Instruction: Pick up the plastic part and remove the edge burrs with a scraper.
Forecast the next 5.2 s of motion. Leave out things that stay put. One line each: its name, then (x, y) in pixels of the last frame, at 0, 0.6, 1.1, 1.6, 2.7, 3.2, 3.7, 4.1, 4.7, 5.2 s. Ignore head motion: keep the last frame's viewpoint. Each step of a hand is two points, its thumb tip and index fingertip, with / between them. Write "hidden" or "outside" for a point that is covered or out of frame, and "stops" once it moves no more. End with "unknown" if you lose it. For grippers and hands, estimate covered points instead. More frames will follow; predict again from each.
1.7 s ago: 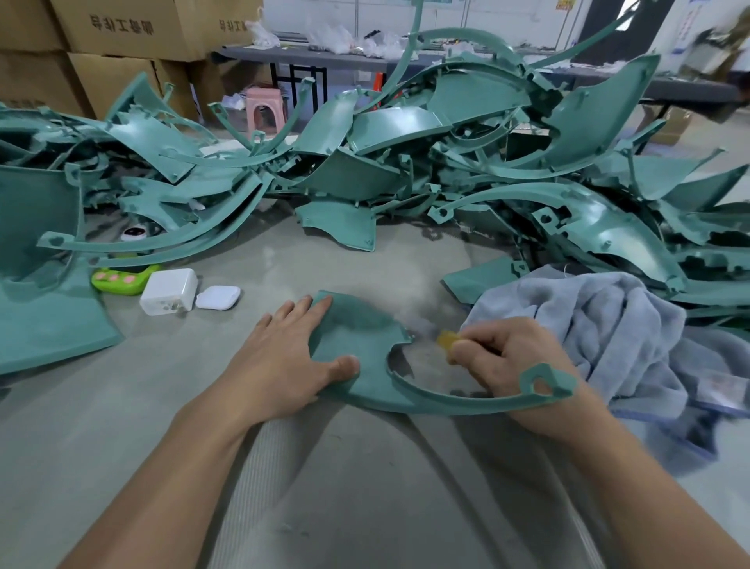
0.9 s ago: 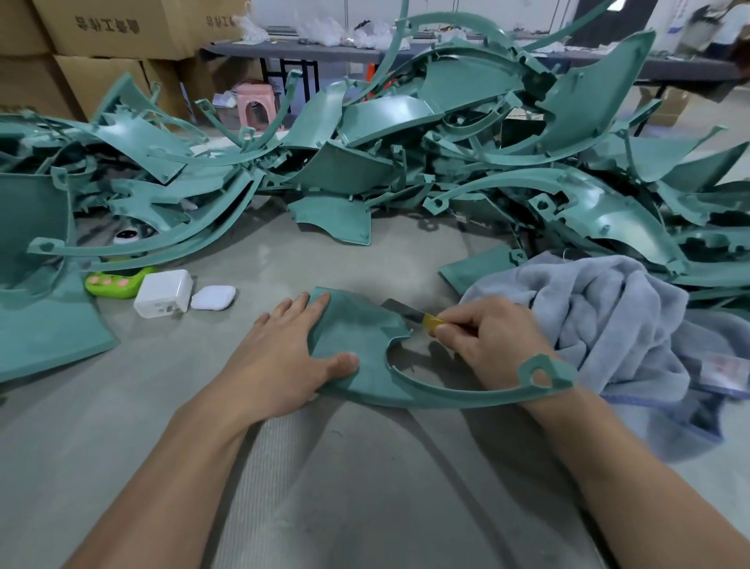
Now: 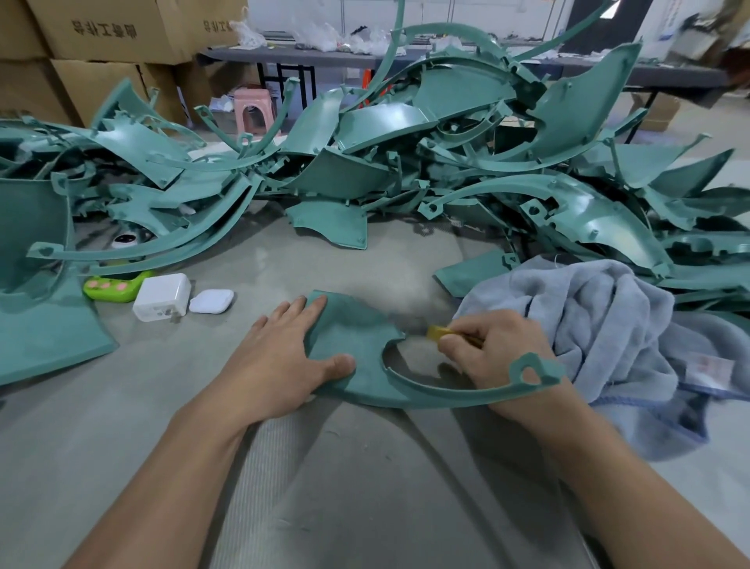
green plastic part with curved arm: (361, 354) (359, 351) (298, 264) (303, 289) (310, 297) (274, 292) (328, 208) (306, 294) (336, 193) (387, 347)
yellow-handled scraper: (436, 334) (439, 320) (541, 256) (398, 298) (360, 297) (406, 329) (393, 304) (375, 318) (476, 260) (459, 272)
left hand: (351, 354)/(322, 287) (349, 361)/(320, 274) (272, 286)/(275, 250) (289, 322)/(289, 287) (299, 326)/(296, 307) (248, 320)/(252, 274) (340, 327)/(296, 253) (345, 326)/(358, 320) (313, 295)/(323, 256) (316, 363)/(364, 310)
right hand: (440, 332)/(449, 357) (443, 328)/(437, 347) (532, 264)/(513, 271) (407, 309)/(411, 335) (365, 303)/(374, 334) (408, 333)/(408, 358) (387, 318)/(372, 329) (372, 334)/(345, 334) (468, 271)/(437, 267) (447, 283)/(436, 288)

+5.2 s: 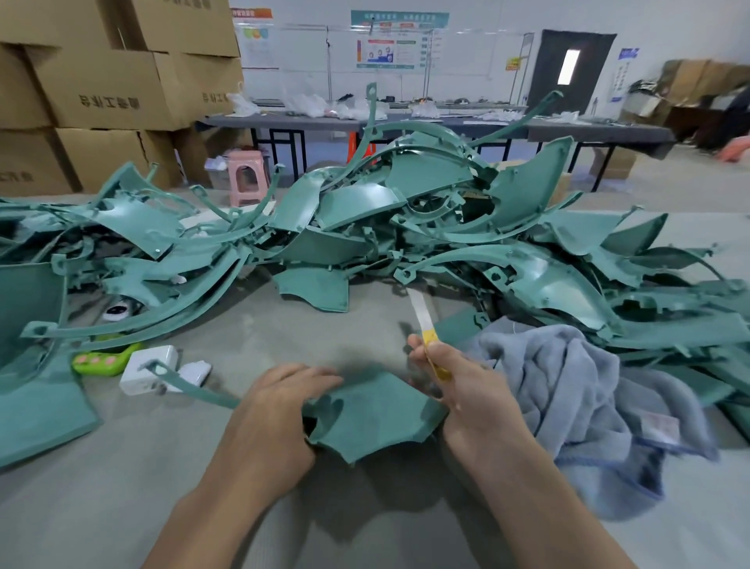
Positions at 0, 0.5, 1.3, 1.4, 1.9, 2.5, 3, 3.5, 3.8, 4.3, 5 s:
green plastic part with curved arm: (366, 413) (358, 370) (386, 364) (390, 363) (402, 380) (382, 369) (370, 363) (365, 352) (355, 354) (412, 387) (401, 377)
yellow-handled scraper: (430, 338) (445, 327) (456, 336) (465, 339) (443, 342) (449, 334) (433, 342) (388, 379) (432, 342) (452, 346) (460, 336)
left hand: (298, 432)/(343, 376) (340, 396)/(354, 376) (349, 395)/(371, 365) (345, 401)/(381, 376) (394, 445)/(407, 369) (328, 409)/(374, 372) (358, 397)/(360, 360) (340, 378)/(353, 379) (336, 369)/(343, 356) (359, 411)/(393, 383) (338, 439)/(362, 345)
right hand: (420, 348)/(410, 353) (449, 334)/(442, 357) (448, 346)/(443, 361) (462, 344)/(459, 362) (434, 354)/(426, 360) (440, 344)/(429, 347) (435, 345)/(428, 368) (392, 381)/(407, 420) (430, 351)/(429, 382) (448, 347)/(429, 361) (449, 345)/(440, 352)

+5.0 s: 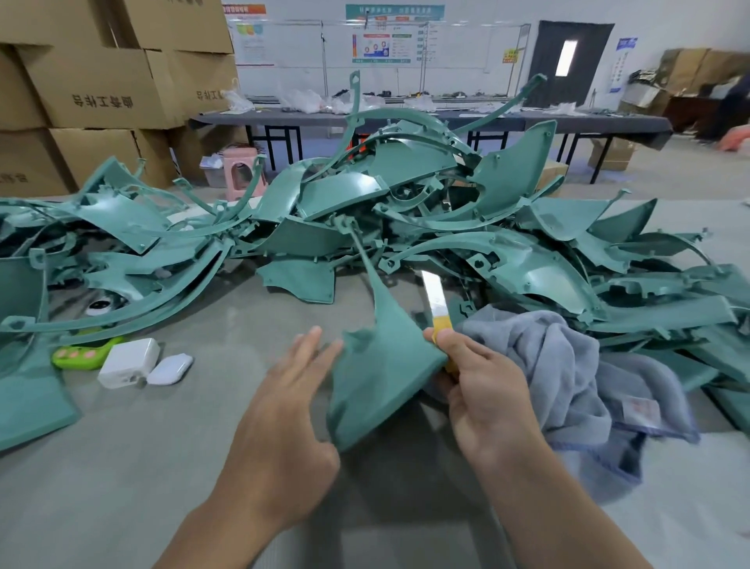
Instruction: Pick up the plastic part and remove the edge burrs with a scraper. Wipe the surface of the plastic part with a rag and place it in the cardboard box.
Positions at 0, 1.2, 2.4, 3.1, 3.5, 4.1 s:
green plastic part with curved arm: (381, 366) (330, 360) (339, 369) (306, 333) (331, 395) (354, 368)
yellow-handled scraper: (442, 324) (374, 353) (480, 314) (416, 416) stops
gray-blue rag: (565, 382) (565, 382) (565, 382) (553, 382) (496, 409) (499, 396)
left hand: (317, 429)/(341, 334) (312, 377)/(326, 370) (307, 385)/(326, 373) (283, 354)/(297, 350) (328, 407)/(353, 379) (292, 391)/(327, 364)
right hand: (430, 333)/(419, 339) (381, 355)/(396, 392) (483, 319)/(477, 350) (466, 364)/(469, 372) (372, 360)/(367, 368) (491, 312)/(497, 346)

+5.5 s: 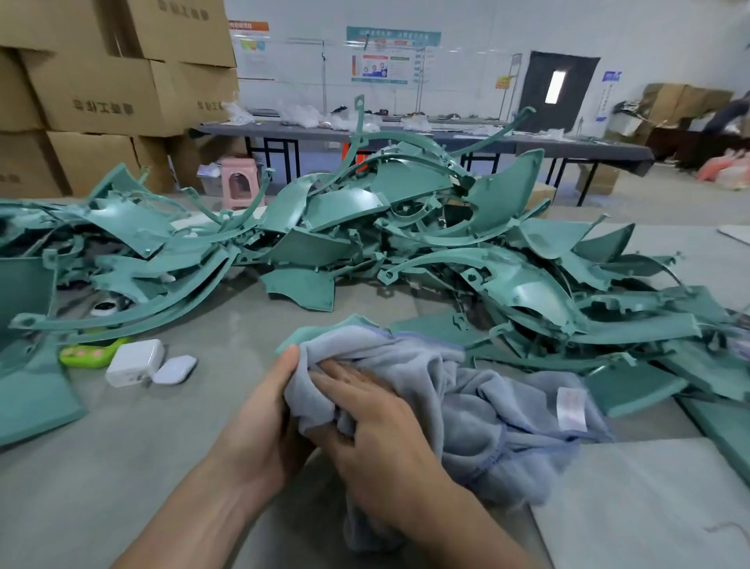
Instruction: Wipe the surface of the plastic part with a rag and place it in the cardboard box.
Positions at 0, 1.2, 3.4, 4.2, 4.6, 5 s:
green plastic part with curved arm: (319, 334) (309, 340) (306, 345) (319, 414) (322, 464) (303, 463)
gray-blue rag: (451, 411) (454, 418) (455, 423) (463, 392) (466, 426) (463, 433)
left hand: (295, 346)/(345, 350) (277, 343)/(318, 341) (320, 369)/(337, 374) (316, 370)/(320, 367) (343, 394)/(341, 384) (323, 403)/(329, 398)
right hand: (306, 416)/(296, 365) (362, 382)/(355, 375) (347, 433)/(332, 436) (465, 343)/(464, 348) (380, 388)/(341, 367) (395, 404)/(349, 355)

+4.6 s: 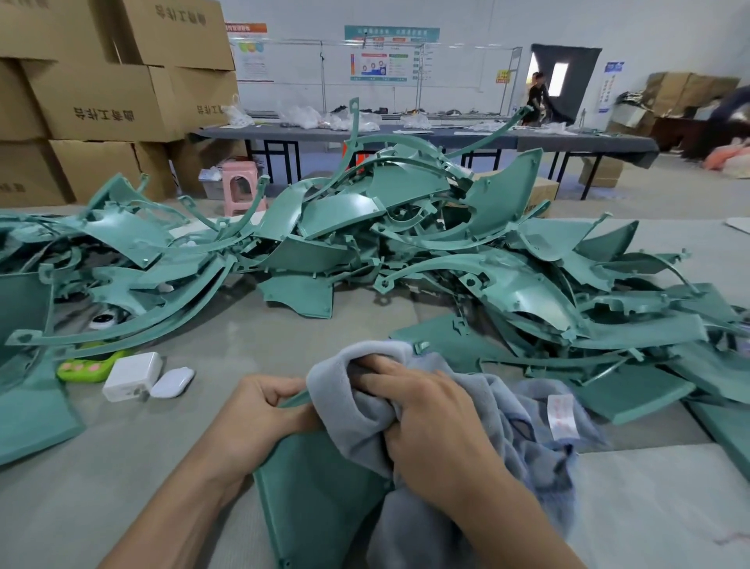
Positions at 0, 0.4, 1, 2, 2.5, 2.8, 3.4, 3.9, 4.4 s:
green plastic part with curved arm: (319, 481) (296, 481) (286, 491) (269, 471) (288, 463) (301, 448) (319, 456) (292, 413) (364, 378)
gray-blue rag: (463, 446) (463, 451) (469, 438) (482, 408) (496, 430) (507, 429) stops
left hand: (339, 409)/(338, 397) (318, 419)/(327, 411) (329, 404)/(329, 401) (294, 378)/(300, 378) (287, 361)/(293, 363) (284, 355)/(281, 376) (322, 391)/(337, 373) (266, 342)/(328, 344) (346, 378)/(351, 367)
right hand: (375, 404)/(336, 381) (391, 419)/(344, 370) (382, 404)/(350, 380) (466, 367)/(464, 350) (354, 407)/(363, 392) (322, 430)/(326, 400) (371, 392)/(360, 372) (319, 453)/(309, 349) (368, 400)/(363, 382)

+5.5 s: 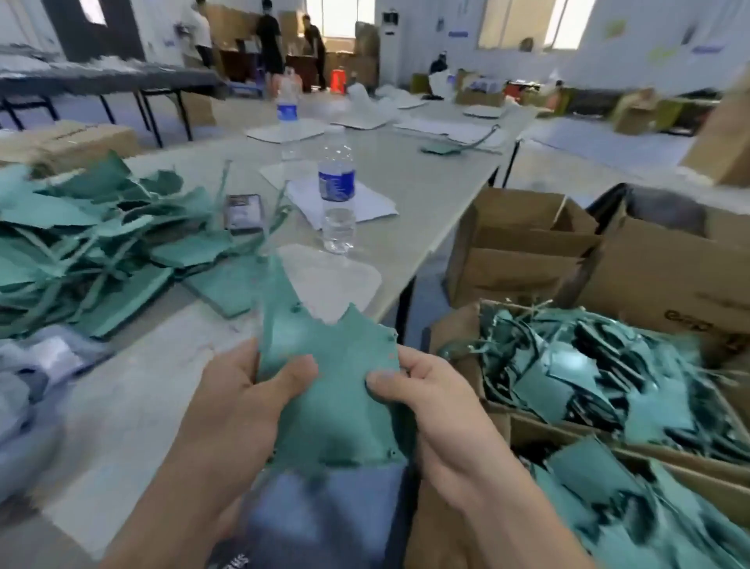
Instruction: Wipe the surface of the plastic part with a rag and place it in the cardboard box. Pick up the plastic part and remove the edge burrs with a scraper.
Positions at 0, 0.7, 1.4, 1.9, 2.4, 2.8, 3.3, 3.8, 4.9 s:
green plastic part with curved arm: (330, 387) (692, 530) outside hidden hidden hidden hidden hidden hidden
gray-blue rag: (29, 405) (29, 405) (29, 405) (29, 405) (29, 405) (29, 405) (29, 405) (29, 405) (133, 314)
left hand: (312, 366)/(327, 347) (591, 520)/(606, 516) (431, 430)/(456, 416) outside outside outside unknown
right hand: (364, 379)/(346, 363) (696, 561)/(672, 562) (438, 417)/(421, 407) outside outside outside unknown

